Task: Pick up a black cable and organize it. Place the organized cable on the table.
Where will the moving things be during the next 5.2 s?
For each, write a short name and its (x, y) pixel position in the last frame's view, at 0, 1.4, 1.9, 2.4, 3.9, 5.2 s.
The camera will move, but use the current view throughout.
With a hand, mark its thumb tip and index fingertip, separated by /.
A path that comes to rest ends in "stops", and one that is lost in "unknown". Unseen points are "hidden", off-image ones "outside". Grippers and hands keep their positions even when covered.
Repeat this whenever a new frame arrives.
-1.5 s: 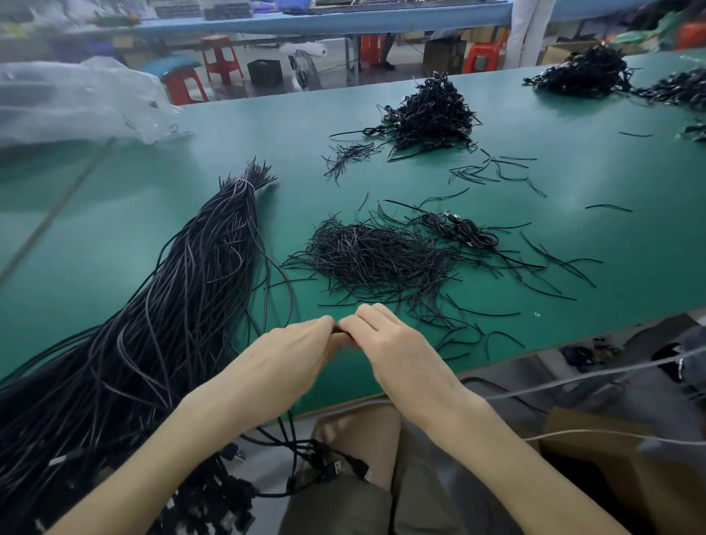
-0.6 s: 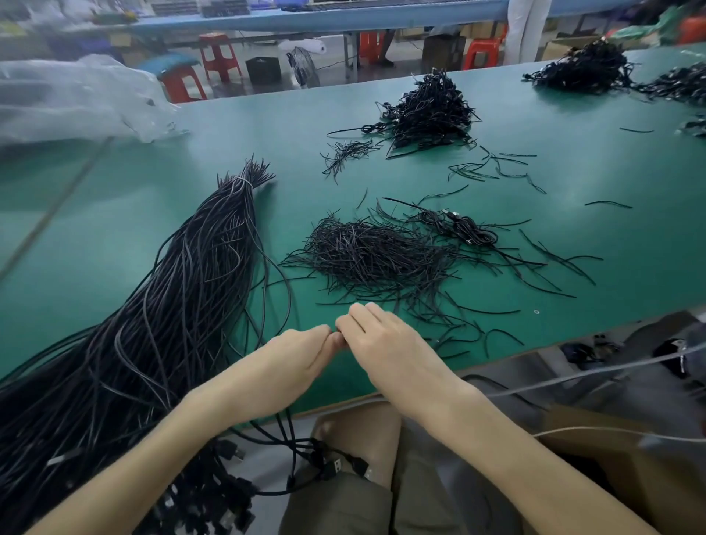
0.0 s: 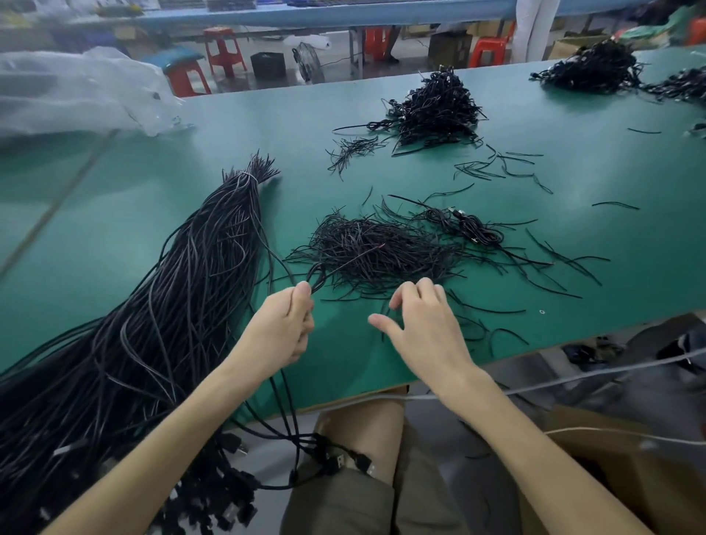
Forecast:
black USB cable: (313, 282) (328, 290) (328, 292) (360, 301) (369, 323) (369, 317)
black twist tie: hidden hidden (381, 300) (365, 320) hidden (371, 327)
left hand: (306, 281)/(303, 312) (323, 293)/(321, 324) (321, 291)/(320, 321) (357, 294)/(350, 331) (369, 315)/(349, 360) (366, 309)/(372, 364)
right hand: (371, 313)/(394, 307) (397, 319)/(397, 315) (393, 306)/(396, 299) (367, 319)/(386, 319) (359, 340)/(351, 304) (381, 325)/(386, 339)

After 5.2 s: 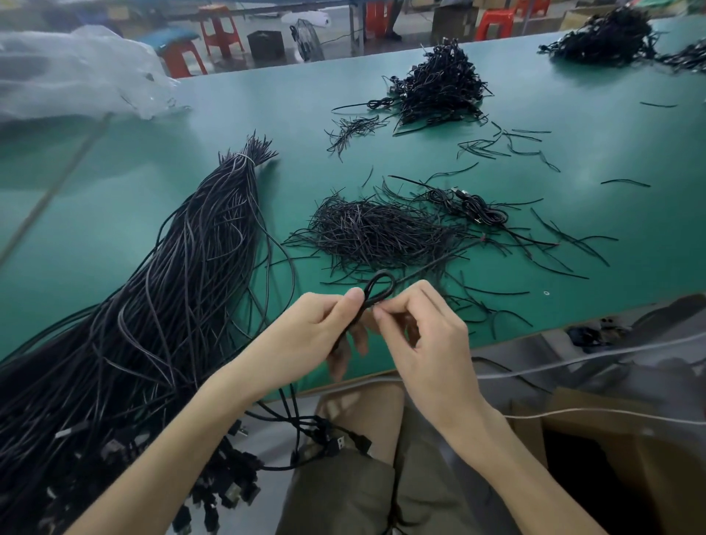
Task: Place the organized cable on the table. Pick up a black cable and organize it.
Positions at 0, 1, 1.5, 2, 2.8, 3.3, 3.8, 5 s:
black USB cable: (367, 298) (350, 308) (354, 293) (338, 314) (474, 201) stops
black twist tie: (370, 308) (362, 301) (371, 282) (352, 312) hidden hidden hidden hidden
black USB cable: hidden hidden hidden hidden (295, 282) (281, 273) (309, 293) (290, 285)
left hand: (364, 290)/(370, 345) (360, 271)/(333, 332) (348, 310)/(387, 260) (357, 275)/(341, 342) (288, 303)/(260, 313) (276, 282)/(258, 295) (321, 299)/(305, 293) (231, 221)/(244, 233)
right hand: (379, 306)/(384, 320) (373, 291)/(385, 311) (376, 286)/(383, 297) (374, 295)/(377, 318) (403, 271)/(415, 246) (327, 323)/(315, 284) (321, 328)/(311, 266) (335, 338)/(330, 344)

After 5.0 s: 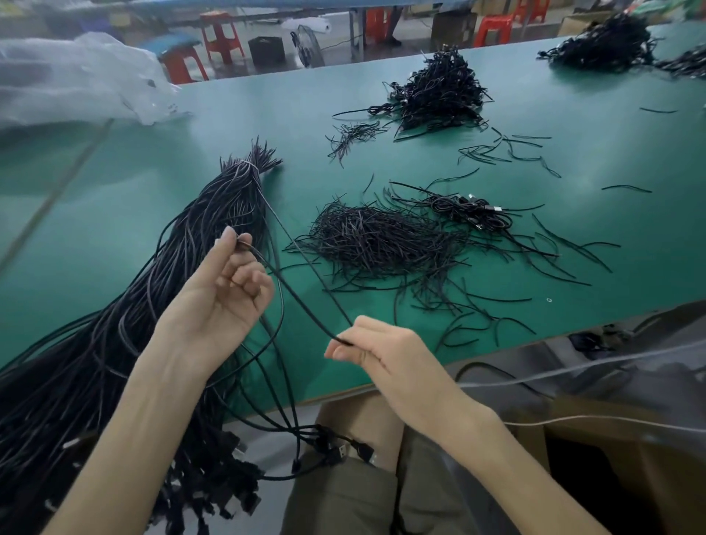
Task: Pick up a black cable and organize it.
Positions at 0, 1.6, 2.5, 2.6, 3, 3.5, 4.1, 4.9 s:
black USB cable: (292, 293) (343, 349) (309, 314) (334, 358) (324, 314) (311, 285) (337, 346) (307, 326)
left hand: (233, 230)/(246, 242) (372, 375)/(367, 394) (340, 326)/(328, 391) (362, 380)/(342, 419) (349, 334)/(348, 342) (327, 286)/(358, 265) (364, 355)/(332, 393) (323, 358)/(315, 345)
right hand: (337, 348)/(333, 353) (374, 320)/(386, 373) (331, 338)/(369, 377) (338, 322)/(370, 369) (347, 302)/(339, 336) (338, 316)/(341, 364) (329, 322)/(355, 356) (328, 309)/(339, 343)

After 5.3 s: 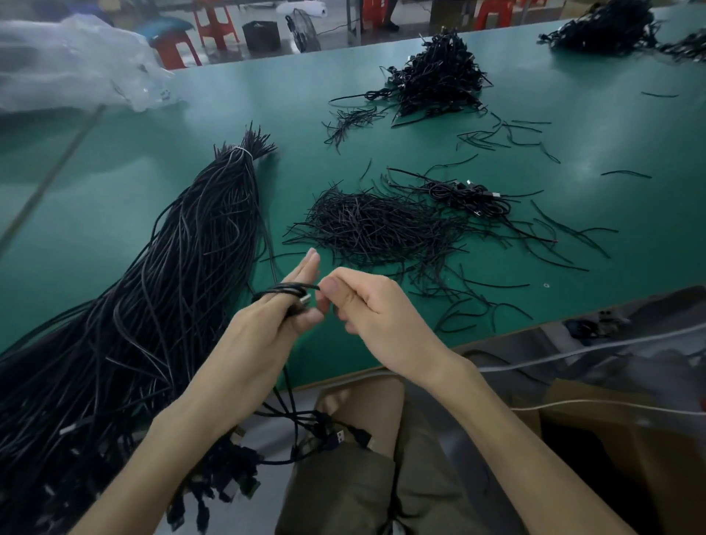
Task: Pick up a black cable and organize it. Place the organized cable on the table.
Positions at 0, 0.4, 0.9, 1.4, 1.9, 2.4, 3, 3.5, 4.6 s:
black USB cable: (289, 292) (277, 279) (273, 274) (284, 270) (352, 262) (346, 265) (318, 303) (327, 309) (315, 221)
left hand: (314, 308)/(325, 266) (253, 239)/(296, 240) (262, 228)/(274, 267) (275, 218)/(287, 258) (360, 253)/(384, 275) (338, 281)/(339, 270) (330, 310)/(331, 305) (326, 304)/(311, 326) (309, 222)/(313, 242)
right hand: (323, 279)/(325, 315) (312, 287)/(322, 325) (312, 289)/(311, 319) (317, 295)/(313, 265) (355, 296)/(342, 263) (341, 289)/(340, 252) (341, 302)/(333, 301) (353, 312)/(333, 302) (370, 221)/(374, 219)

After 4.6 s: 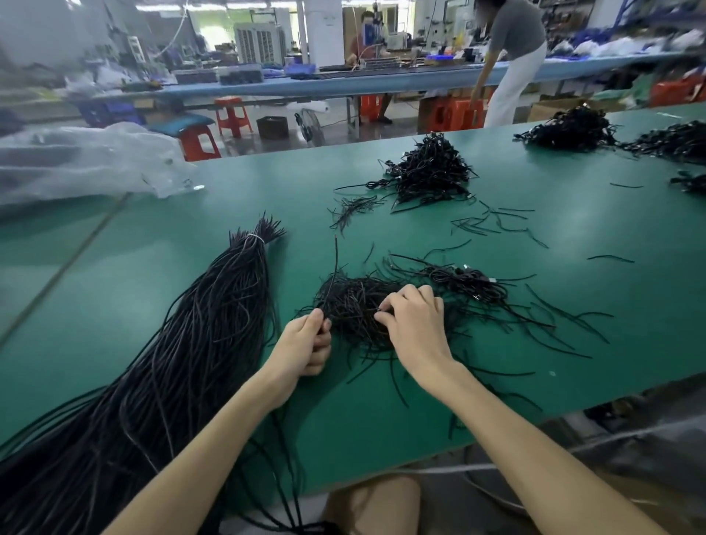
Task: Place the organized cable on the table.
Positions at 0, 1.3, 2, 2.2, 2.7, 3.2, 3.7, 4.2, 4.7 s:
black USB cable: (325, 310) (332, 324) (333, 333) (331, 334) (336, 337) stops
black twist tie: hidden (345, 327) (343, 334) (342, 336) (340, 342) (341, 341) hidden hidden hidden
left hand: (319, 310)/(323, 331) (325, 303)/(329, 341) (335, 316)/(326, 351) (334, 320)/(326, 350) (333, 321)/(327, 354) (332, 319)/(323, 355) (331, 315)/(323, 350) (336, 317)/(330, 352) (331, 317)/(322, 347)
right hand: (378, 308)/(381, 306) (354, 328)/(352, 333) (336, 325)/(344, 291) (330, 335)/(332, 316) (333, 346)/(347, 336) (345, 339)/(342, 338) (338, 335)/(347, 330) (344, 344)/(349, 341) (333, 342)/(345, 339)

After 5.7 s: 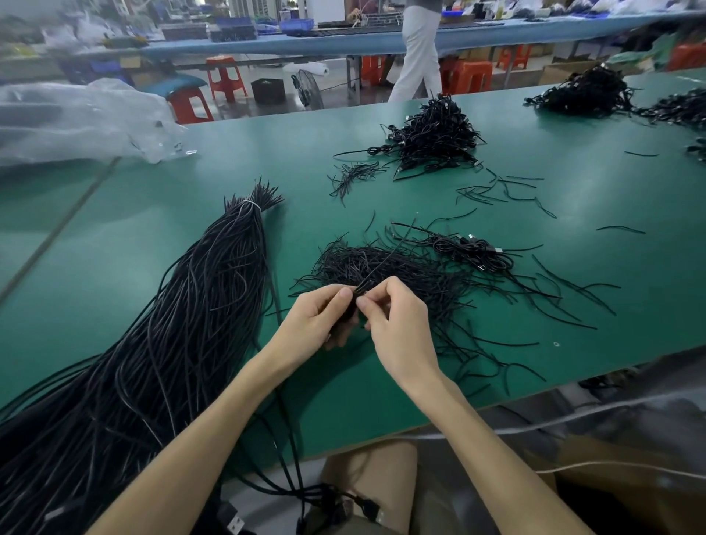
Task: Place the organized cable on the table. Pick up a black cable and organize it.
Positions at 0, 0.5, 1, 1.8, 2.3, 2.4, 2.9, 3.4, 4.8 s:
black USB cable: (349, 306) (342, 315) (337, 296) (359, 333) (346, 300) (341, 299) (353, 319) (328, 354) (428, 245)
black twist tie: hidden hidden (345, 298) (373, 315) (349, 323) (342, 321) (360, 322) (344, 343) hidden
left hand: (347, 288)/(355, 312) (353, 296)/(346, 313) (341, 286)/(345, 300) (356, 348)/(384, 296) (342, 308)/(335, 345) (340, 293)/(329, 351) (331, 339)/(357, 291) (339, 316)/(325, 369) (343, 373)/(336, 388)
right hand: (363, 298)/(367, 308) (360, 303)/(365, 314) (351, 296)/(357, 309) (384, 309)/(389, 317) (358, 314)/(365, 325) (355, 313)/(363, 328) (375, 318)/(379, 329) (367, 323)/(366, 348) (328, 334)/(308, 327)

